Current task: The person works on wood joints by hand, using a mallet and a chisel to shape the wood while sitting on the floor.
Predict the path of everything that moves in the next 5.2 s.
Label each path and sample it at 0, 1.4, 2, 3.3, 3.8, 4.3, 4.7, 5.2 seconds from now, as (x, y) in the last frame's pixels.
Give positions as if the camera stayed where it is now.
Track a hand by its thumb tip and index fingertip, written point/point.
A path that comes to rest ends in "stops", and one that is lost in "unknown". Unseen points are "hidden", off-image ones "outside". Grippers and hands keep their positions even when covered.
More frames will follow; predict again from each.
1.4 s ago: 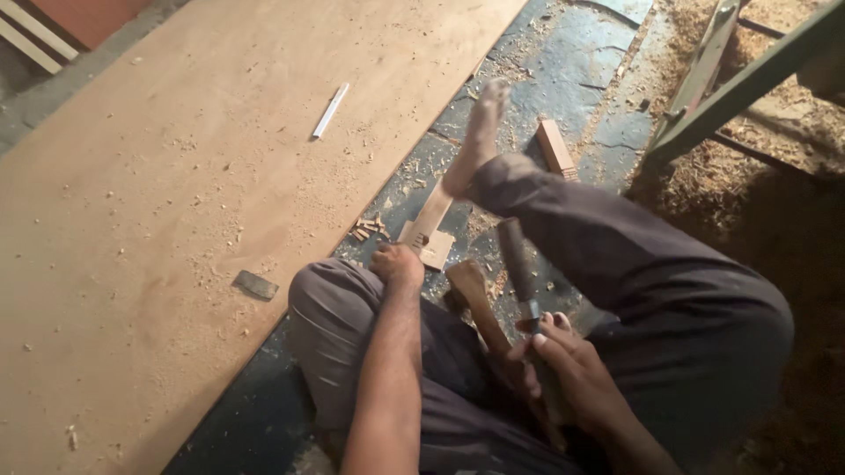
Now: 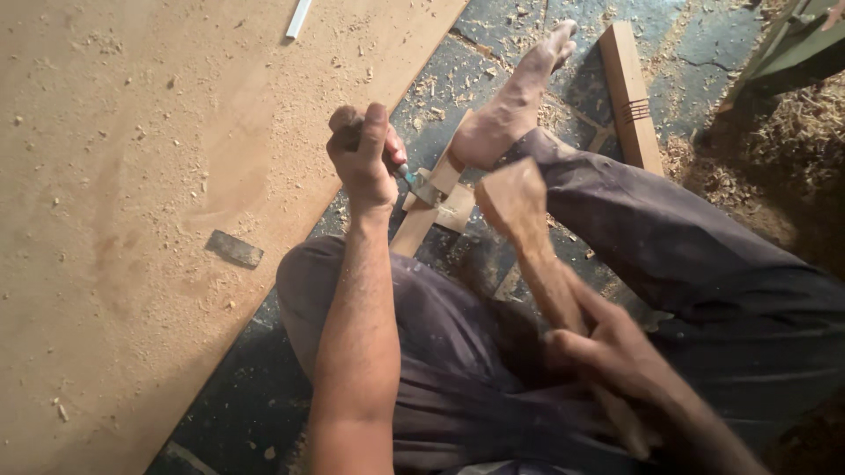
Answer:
wooden mallet: (549, 280) (568, 130) (559, 137) (480, 150) (546, 239) (551, 324) (560, 335) (560, 335)
chisel with dark handle: (400, 169) (406, 174) (415, 168) (431, 172) (391, 175) (411, 165) hidden hidden
left hand: (379, 106)/(370, 132) (394, 116)/(393, 137) (418, 113)/(411, 132) (476, 150)/(463, 145) (426, 151)/(415, 165) (446, 139)/(435, 153) (391, 166)/(412, 142) (378, 171)/(375, 166)
right hand: (554, 340)/(559, 263) (569, 237)/(627, 138) (571, 248)/(622, 147) (534, 234)/(531, 164) (557, 323)/(572, 233) (525, 252)/(528, 210) (325, 163)/(407, 181) (342, 155)/(407, 185)

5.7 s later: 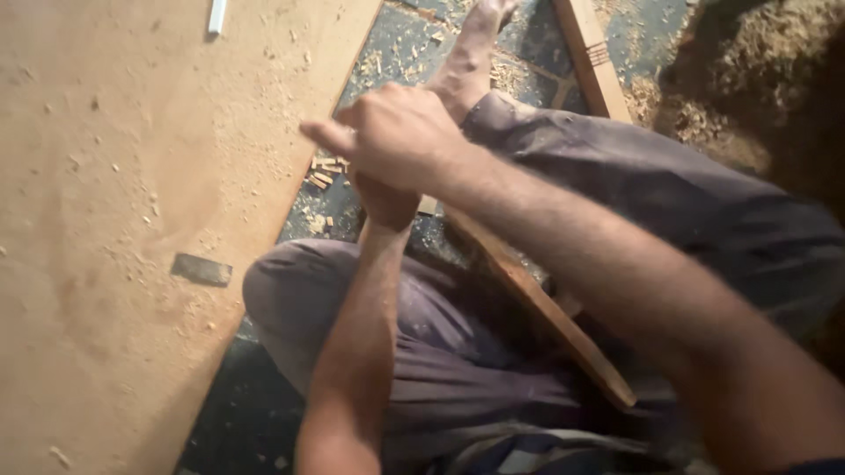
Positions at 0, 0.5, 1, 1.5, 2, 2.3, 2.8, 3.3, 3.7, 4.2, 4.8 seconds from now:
chisel with dark handle: hidden (490, 183) (573, 191) (493, 157) (519, 178) stops
wooden bar with open notch: (366, 231) (399, 174) (391, 139) (455, 167) (468, 195) (468, 197) (475, 192) (330, 140) (359, 136) (399, 151) (424, 157)
wooden bar with saw cuts: (593, 55) (593, 55) (593, 55) (593, 55) (593, 55) (593, 55) (593, 55) (593, 55) (593, 55) (598, 16) (490, 138)
small flat wooden square: (426, 205) (426, 205) (426, 205) (426, 205) (426, 205) (426, 205) (426, 205) (404, 169) stops
left hand: (354, 139)/(375, 127) (412, 153)/(370, 125) (424, 140)/(371, 121) (467, 205)/(472, 178) (445, 211)/(484, 222) (442, 208)/(482, 222) (486, 232)/(471, 192) (366, 177)/(342, 146) (392, 171)/(365, 140) (426, 185)/(385, 143) (429, 192)/(420, 153)
right hand: (298, 132)/(344, 137) (488, 214)/(479, 193) (565, 238)/(553, 236) (496, 167)/(486, 156) (493, 206)/(476, 180) (491, 209)/(475, 181) (487, 198)/(470, 170) (369, 186)/(356, 180) (480, 96)/(472, 65) (559, 45)/(592, 47) (506, 136)/(503, 112)

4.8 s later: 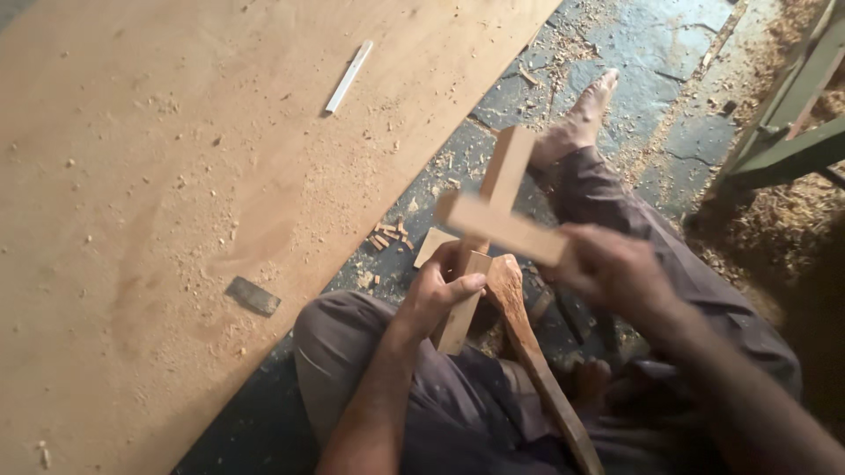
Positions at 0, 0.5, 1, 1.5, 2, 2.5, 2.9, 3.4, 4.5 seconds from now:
chisel with dark handle: (557, 303) (557, 303) (557, 303) (557, 303) (557, 303) (557, 303) (554, 277) (551, 274) (545, 269)
wooden bar with open notch: (479, 248) (487, 257) (487, 260) (346, 180) (318, 194) stops
wooden bar with saw cuts: (554, 248) (544, 266) (543, 270) (560, 294) (550, 295) (490, 244) (436, 238) (425, 257) (414, 265)
small flat wooden square: (436, 248) (436, 248) (436, 248) (436, 248) (455, 259) (445, 260) stops
left hand: (481, 278)/(475, 244) (484, 288)/(478, 250) (483, 292)/(480, 248) (351, 188)/(329, 184) (453, 252)/(453, 241) (515, 271)/(491, 248) (443, 250)/(416, 233) (441, 295)/(407, 266) (405, 278)/(390, 269)
right hand: (556, 248)/(555, 228) (535, 289)/(543, 248) (534, 295)/(545, 254) (556, 309)/(540, 302) (554, 313)/(533, 297) (502, 305)/(509, 245) (542, 287)/(554, 255) (544, 283)/(564, 249) (479, 248)/(482, 223)

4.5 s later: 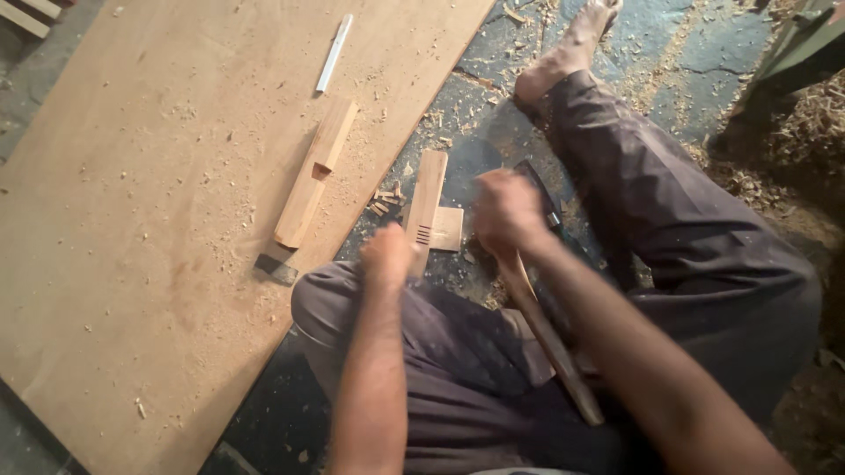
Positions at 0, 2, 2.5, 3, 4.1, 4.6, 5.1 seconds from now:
wooden bar with saw cuts: (422, 227) hidden (423, 208) stops

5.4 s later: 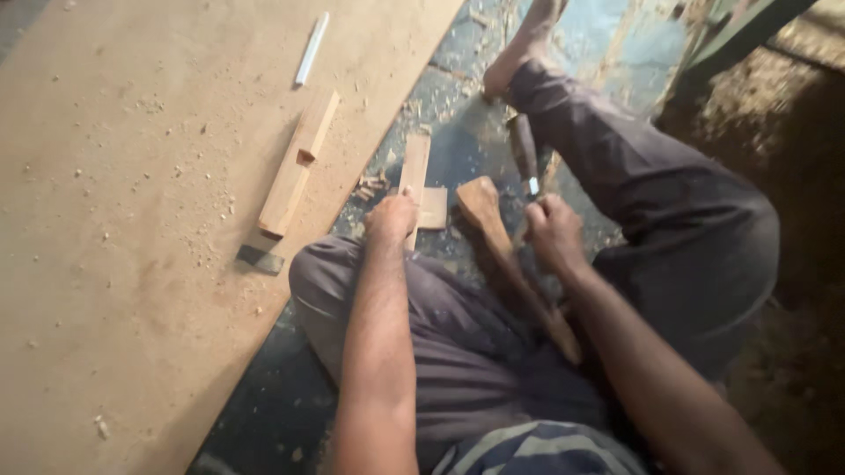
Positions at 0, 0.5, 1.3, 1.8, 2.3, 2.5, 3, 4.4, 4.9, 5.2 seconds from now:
wooden mallet: (512, 264) (512, 264) (502, 273) (497, 212) (490, 97) (509, 99) (495, 106) (396, 109) (456, 87) (438, 62)
chisel with dark handle: (531, 186) (499, 195) (363, 197) (368, 198) (389, 181) (360, 183) (361, 200) (389, 205) stops
left hand: (411, 185)/(404, 205) (412, 220)/(409, 210) (335, 159)/(331, 168) (338, 153)/(340, 172) (392, 160)/(376, 149) (343, 143)/(325, 150) (320, 152)/(321, 172) (413, 170)/(399, 176) (371, 162)/(367, 177) (387, 163)/(381, 179)
right hand: (520, 191)/(521, 201) (491, 216)/(487, 220) (499, 301)/(508, 289) (512, 273)/(510, 235) (503, 191)/(507, 113) (507, 184)/(512, 146) (501, 190)/(504, 149) (460, 170)/(448, 91) (497, 171)/(509, 58) (494, 155)/(523, 39)

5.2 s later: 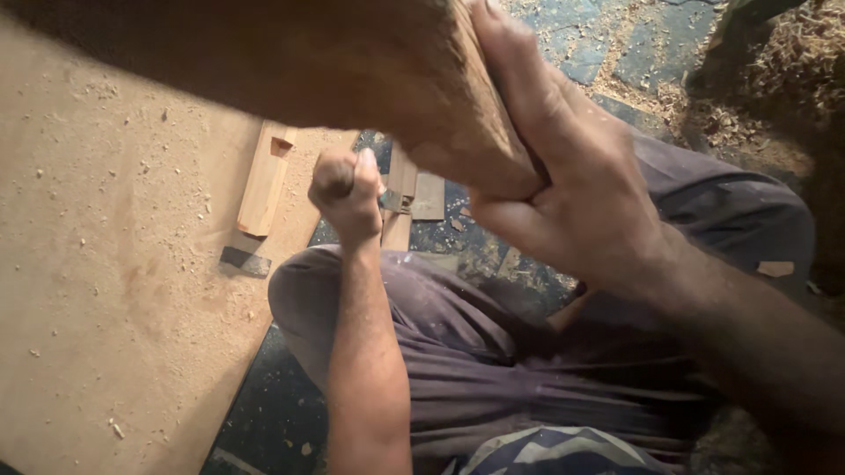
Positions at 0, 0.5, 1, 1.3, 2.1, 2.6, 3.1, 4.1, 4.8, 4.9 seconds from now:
wooden mallet: (396, 73) (329, 166) (399, 184) (405, 140) (499, 107) (476, 116) (457, 118) (356, 148) (407, 174) (393, 161)
chisel with dark handle: (370, 191) (368, 194) (366, 197) (365, 199) (344, 188) (346, 192) (348, 185) (355, 192) hidden hidden
left hand: (366, 155)/(361, 174) (377, 165)/(354, 156) (398, 159)/(361, 141) (369, 165)/(362, 180) (332, 156)/(330, 171) (327, 156)/(319, 169) (332, 148)/(328, 158) (381, 163)/(361, 158) (407, 163)/(378, 147) (408, 163)/(387, 154)
right hand: (486, 178)/(518, 42) (429, 193)/(391, 157) (473, 192)/(397, 160) (478, 205)/(458, 124) (515, 201)/(553, 83) (498, 208)/(515, 87) (496, 203)/(498, 84) (444, 172)/(395, 123) (474, 175)/(399, 145) (451, 174)/(409, 134)

